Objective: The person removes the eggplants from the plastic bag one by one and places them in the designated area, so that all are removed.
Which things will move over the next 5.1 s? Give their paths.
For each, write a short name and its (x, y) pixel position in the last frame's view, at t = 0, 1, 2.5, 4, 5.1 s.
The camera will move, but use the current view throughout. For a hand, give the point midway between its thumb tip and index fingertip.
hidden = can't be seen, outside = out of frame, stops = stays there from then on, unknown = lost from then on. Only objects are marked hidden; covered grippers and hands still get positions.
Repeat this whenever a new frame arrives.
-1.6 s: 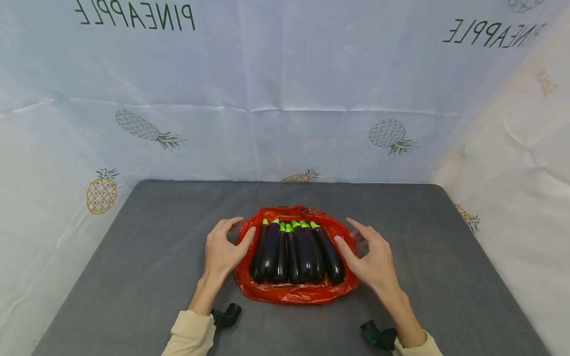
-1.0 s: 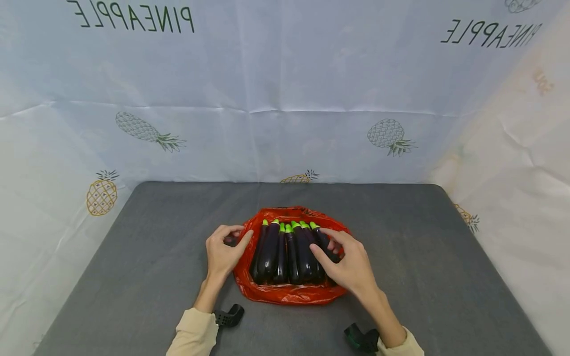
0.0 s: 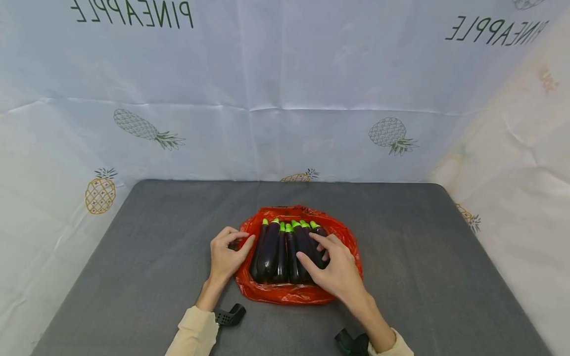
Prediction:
dark purple eggplant: (302, 249) (302, 248) (367, 225) (376, 235) (375, 234)
right hand: (303, 248) (303, 251) (369, 230) (380, 239) (378, 240)

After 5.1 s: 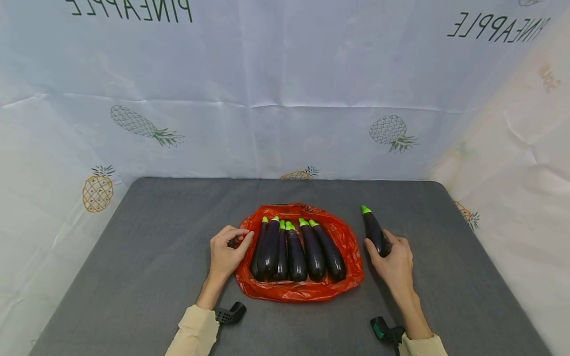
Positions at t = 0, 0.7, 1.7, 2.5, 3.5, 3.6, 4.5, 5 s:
right hand: (378, 238) (378, 237) (368, 230) (333, 227) (289, 237) (286, 238) (272, 240) (268, 242)

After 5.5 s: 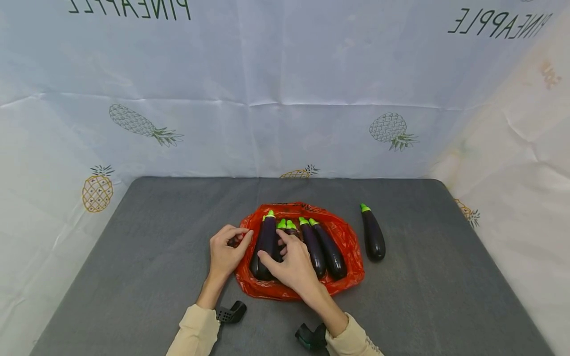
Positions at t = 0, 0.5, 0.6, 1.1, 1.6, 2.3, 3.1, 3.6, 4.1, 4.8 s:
dark purple eggplant: (267, 239) (266, 238) (266, 238) (269, 232) (277, 230) (285, 229) (286, 228) (292, 228) (300, 226) (315, 223)
right hand: (266, 243) (264, 244) (264, 244) (268, 240) (276, 237) (285, 235) (288, 235) (292, 234) (301, 232) (317, 229)

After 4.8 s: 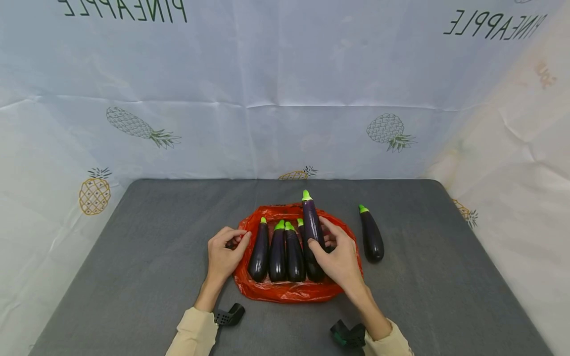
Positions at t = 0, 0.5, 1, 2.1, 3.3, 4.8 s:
dark purple eggplant: (313, 224) (336, 220) (354, 220) (392, 226) (390, 230) (386, 231)
right hand: (315, 230) (341, 226) (362, 225) (401, 227) (396, 233) (392, 226)

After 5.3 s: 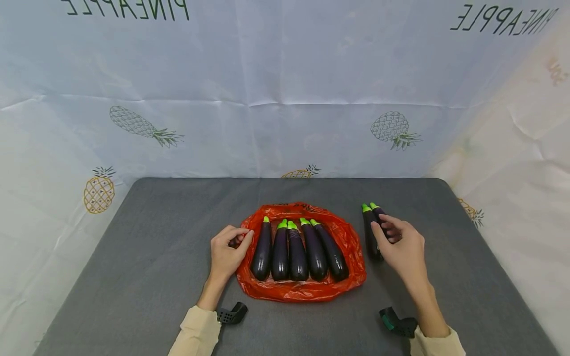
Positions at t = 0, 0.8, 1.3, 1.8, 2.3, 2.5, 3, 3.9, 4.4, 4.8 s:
right hand: (378, 223) (346, 230) (329, 239) (328, 243) (328, 245) (329, 245) (329, 247) (329, 245) stops

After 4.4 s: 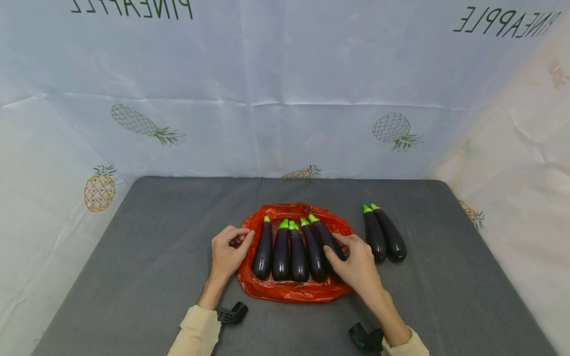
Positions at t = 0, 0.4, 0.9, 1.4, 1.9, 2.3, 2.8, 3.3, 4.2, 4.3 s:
dark purple eggplant: (331, 244) (331, 242) (333, 240) (338, 236) (349, 230) (355, 226) (372, 218) (389, 213) (408, 219) (408, 220)
right hand: (329, 245) (328, 244) (331, 241) (338, 237) (349, 231) (358, 227) (376, 221) (395, 215) (415, 219) (415, 219)

